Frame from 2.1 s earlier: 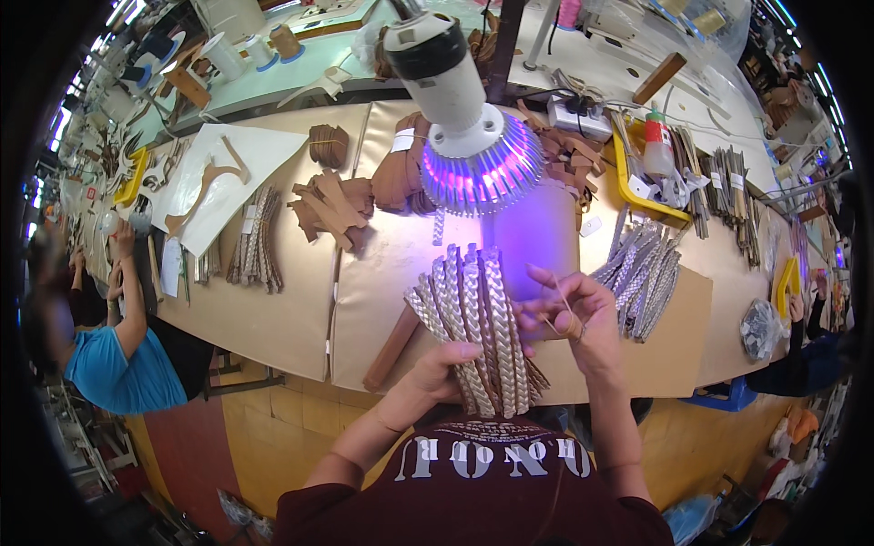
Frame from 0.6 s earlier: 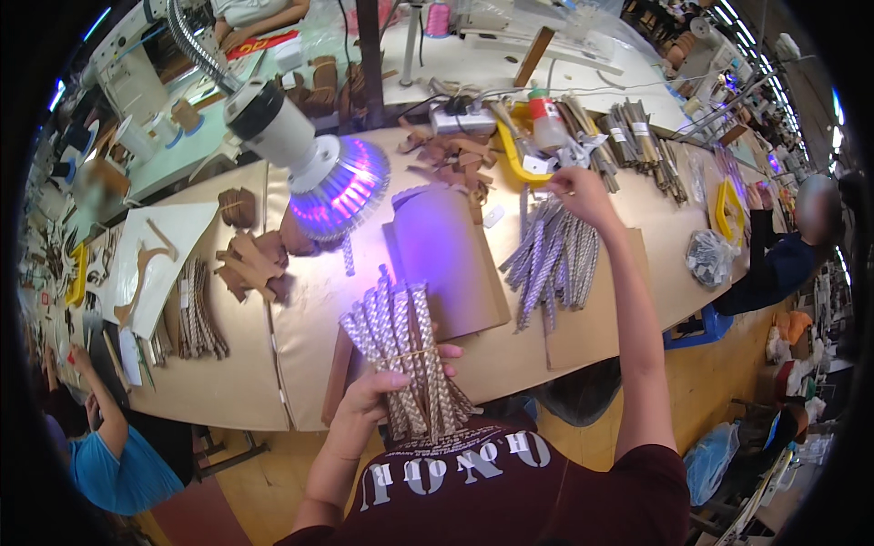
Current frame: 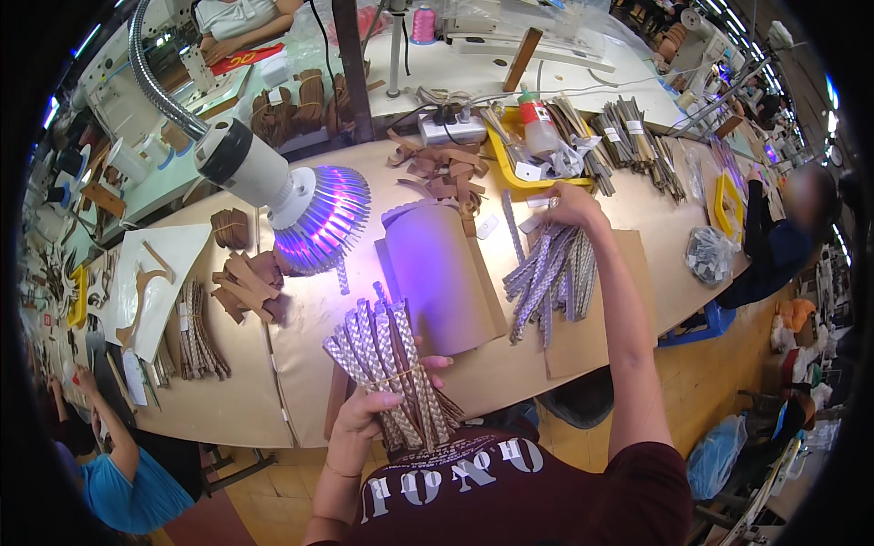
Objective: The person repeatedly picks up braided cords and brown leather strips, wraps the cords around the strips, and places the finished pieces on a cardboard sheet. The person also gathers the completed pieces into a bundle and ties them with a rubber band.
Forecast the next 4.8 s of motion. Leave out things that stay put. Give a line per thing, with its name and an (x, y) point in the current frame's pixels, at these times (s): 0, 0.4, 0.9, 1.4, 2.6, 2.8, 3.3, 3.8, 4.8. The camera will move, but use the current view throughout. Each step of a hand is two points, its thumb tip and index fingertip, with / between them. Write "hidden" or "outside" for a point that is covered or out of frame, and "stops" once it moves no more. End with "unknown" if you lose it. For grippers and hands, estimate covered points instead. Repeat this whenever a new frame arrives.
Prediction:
bundle of braided straps: (391, 375) (399, 377) (405, 378) (419, 384) (392, 393) (391, 393) (347, 369) (210, 334) (205, 324)
white paper label: (538, 203) (540, 201) (527, 193) (406, 354) (397, 381) (391, 388) (343, 373) (190, 332) (198, 304)
rubber band: (393, 377) (402, 379) (413, 384) (425, 382) (407, 390) (400, 394) (352, 374) (210, 339) hidden
stack of brown leather strips: (336, 396) (336, 396) (336, 396) (336, 396) (336, 396) (336, 396) (336, 396) (336, 396) (342, 367)
left hand: (396, 401)/(417, 337) (394, 403)/(424, 336) (417, 410)/(436, 335) (450, 405)/(460, 353) (399, 400)/(429, 355) (352, 375)/(407, 344) (363, 402)/(349, 353) (223, 343)/(207, 329) (354, 365)/(329, 352)
right hand: (540, 221)/(550, 197) (538, 208)/(554, 197) (534, 196)/(544, 196) (422, 334)/(408, 322) (397, 366)/(391, 287) (371, 381)/(365, 302) (330, 350)/(337, 291) (341, 335)/(338, 294) (459, 360)/(452, 337)

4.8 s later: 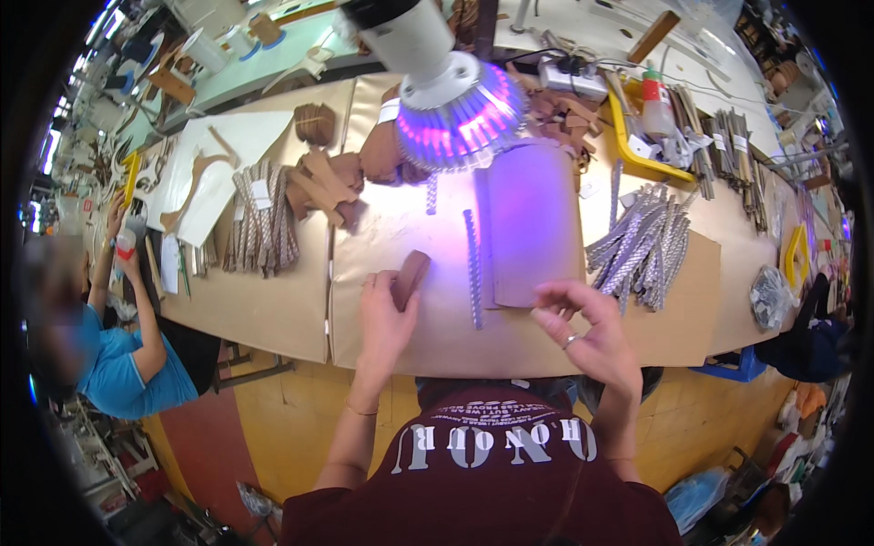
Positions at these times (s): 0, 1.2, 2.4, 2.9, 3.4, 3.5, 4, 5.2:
brown leather strip: hidden (443, 264) (540, 234) (541, 221) stops
left hand: (416, 292)/(393, 272) (411, 267)/(431, 252) (496, 227)/(485, 211) (443, 229)/(436, 213) (403, 266)/(396, 243) (405, 265)/(398, 243) (408, 267)/(399, 243) (402, 271)/(404, 248)
right hand: (540, 315)/(540, 289) (425, 269)/(432, 250) (586, 240)/(585, 186) (604, 211)/(617, 186) (409, 247)/(417, 227) (412, 248)/(420, 227) (410, 251)/(419, 230) (451, 340)/(457, 333)

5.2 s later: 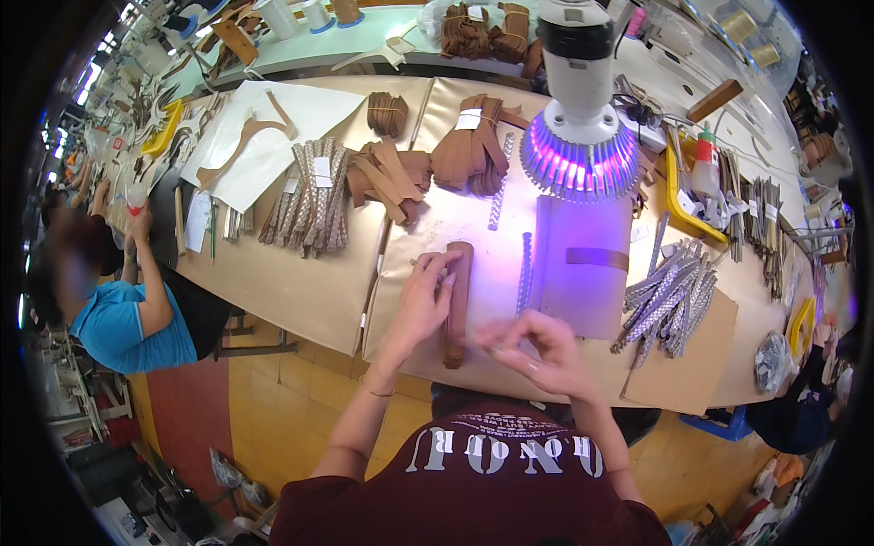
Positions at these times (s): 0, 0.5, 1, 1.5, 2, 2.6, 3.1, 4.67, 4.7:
brown leather strip: (467, 337) (545, 378) (594, 299) (595, 286) stops
left hand: (451, 278)/(457, 256) (555, 357)/(567, 331) (554, 286)/(551, 286) (565, 278)/(559, 278) (452, 266)/(444, 244) (457, 273)/(453, 243) (455, 274)/(457, 243) (462, 284)/(463, 253) (462, 285)/(462, 254)
right hand: (500, 355)/(506, 349) (579, 347)/(578, 324) (626, 315)/(625, 295) (628, 289)/(627, 296) (505, 293)/(506, 270) (464, 262)/(473, 245) (468, 265)/(474, 253) (480, 299)/(481, 294) (485, 315)/(486, 310)

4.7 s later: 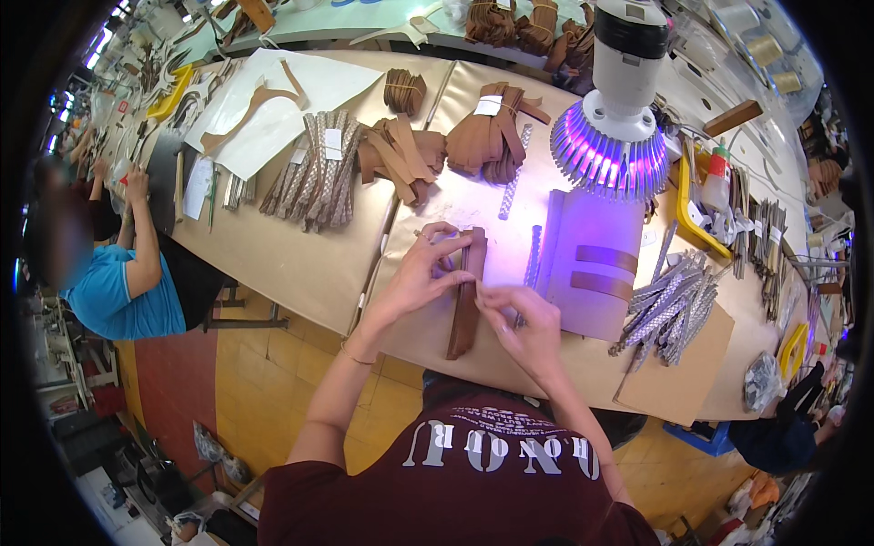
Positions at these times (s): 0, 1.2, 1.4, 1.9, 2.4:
stack of brown leather strips: (466, 295) (464, 303) (464, 303) (462, 298) (479, 278)
brown leather strip: (471, 308) (495, 337) stops
brown leather strip: hidden hidden hidden (465, 330) (553, 340)
left hand: (466, 272)/(469, 241) (466, 250)/(471, 244) (467, 251)/(472, 246) (462, 244)/(459, 240) (562, 341)/(567, 327)
right hand: (488, 305)/(490, 300) (482, 256)/(492, 243) (481, 256)/(491, 247) (502, 385)/(512, 372) (564, 363)/(587, 286)

